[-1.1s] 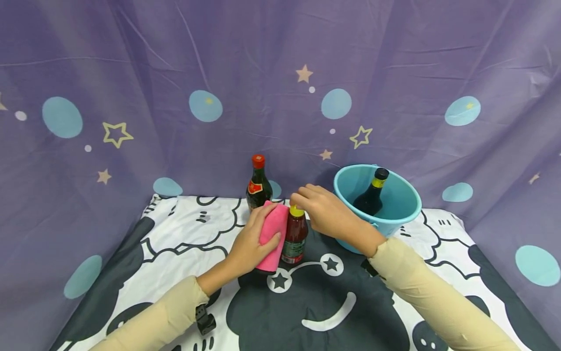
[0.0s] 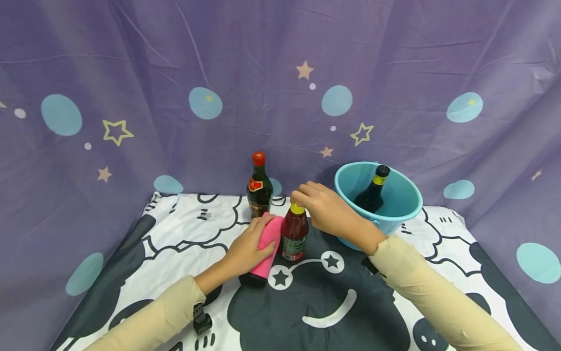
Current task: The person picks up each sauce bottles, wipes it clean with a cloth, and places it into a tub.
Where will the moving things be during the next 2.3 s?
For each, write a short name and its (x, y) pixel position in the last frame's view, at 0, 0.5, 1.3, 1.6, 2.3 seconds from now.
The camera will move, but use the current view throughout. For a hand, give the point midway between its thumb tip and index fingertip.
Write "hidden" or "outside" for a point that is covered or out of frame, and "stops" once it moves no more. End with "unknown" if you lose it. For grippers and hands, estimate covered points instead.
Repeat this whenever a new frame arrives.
pink cloth: (265, 249) (263, 254) (246, 245) (240, 244) (236, 244)
red sauce bottle with yellow cap: (295, 231) (295, 232) (294, 232) (293, 230) (349, 160)
left hand: (269, 229) (269, 235) (249, 225) (244, 224) (238, 224)
right hand: (293, 205) (294, 204) (287, 210) (291, 207) (358, 126)

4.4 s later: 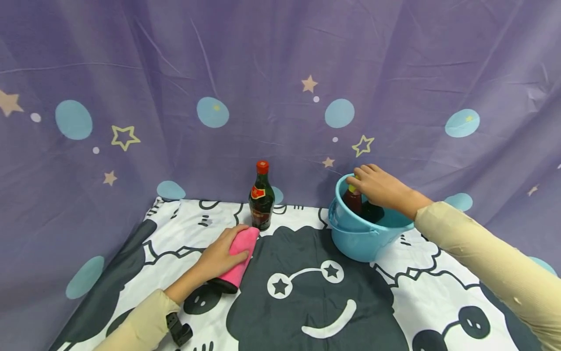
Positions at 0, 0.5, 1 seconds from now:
right hand: (348, 188) (347, 187) (295, 155)

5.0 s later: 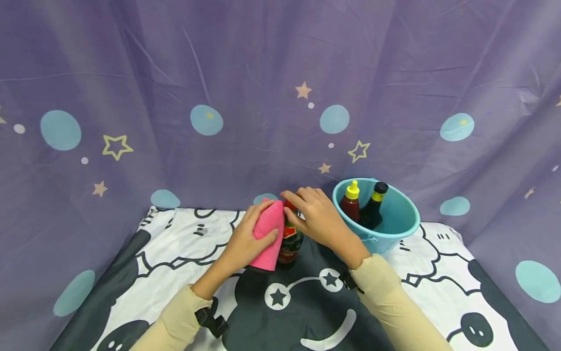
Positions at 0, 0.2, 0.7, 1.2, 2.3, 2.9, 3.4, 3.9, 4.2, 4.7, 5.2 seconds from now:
pink cloth: (267, 236) (268, 236) (264, 243) (260, 250) (260, 264) (252, 252) (256, 232) (268, 236) (265, 240) (261, 248) (259, 254)
left hand: (270, 215) (271, 215) (267, 223) (262, 229) (262, 244) (255, 232) (259, 211) (270, 214) (268, 218) (263, 227) (262, 234)

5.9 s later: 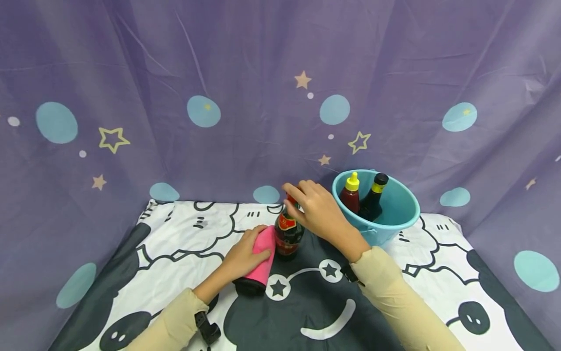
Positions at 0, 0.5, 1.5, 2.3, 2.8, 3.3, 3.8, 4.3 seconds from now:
pink cloth: (259, 258) (254, 231) (268, 238) (263, 245) (259, 254) (258, 265) (250, 236) (268, 230)
left hand: (263, 238) (256, 211) (270, 221) (267, 236) (264, 247) (265, 258) (257, 224) (269, 209)

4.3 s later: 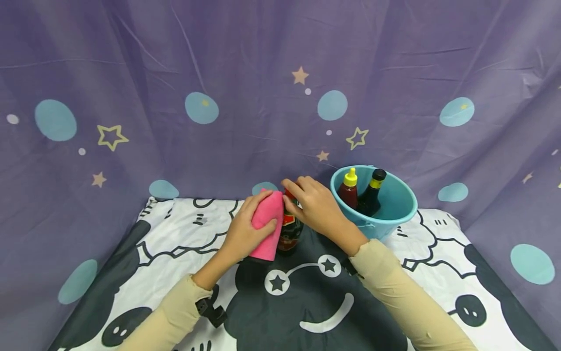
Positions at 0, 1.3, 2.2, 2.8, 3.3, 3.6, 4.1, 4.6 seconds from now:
pink cloth: (266, 226) (263, 238) (261, 249) (257, 255) (252, 232) (252, 225) (260, 224) (266, 227)
left hand: (268, 206) (264, 216) (261, 227) (259, 234) (253, 210) (253, 203) (260, 203) (267, 208)

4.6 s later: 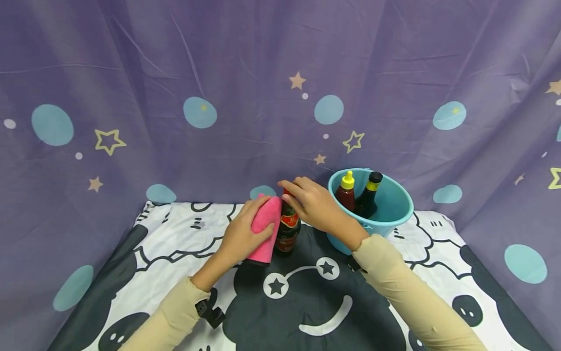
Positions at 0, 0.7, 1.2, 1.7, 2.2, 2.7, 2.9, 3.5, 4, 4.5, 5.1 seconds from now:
pink cloth: (265, 230) (258, 242) (257, 243) (252, 255) (250, 272) (244, 230) (258, 225) (265, 230) (260, 238) (257, 246) (255, 258)
left hand: (266, 211) (259, 225) (258, 227) (255, 238) (259, 256) (247, 212) (258, 204) (265, 210) (261, 218) (258, 226) (258, 237)

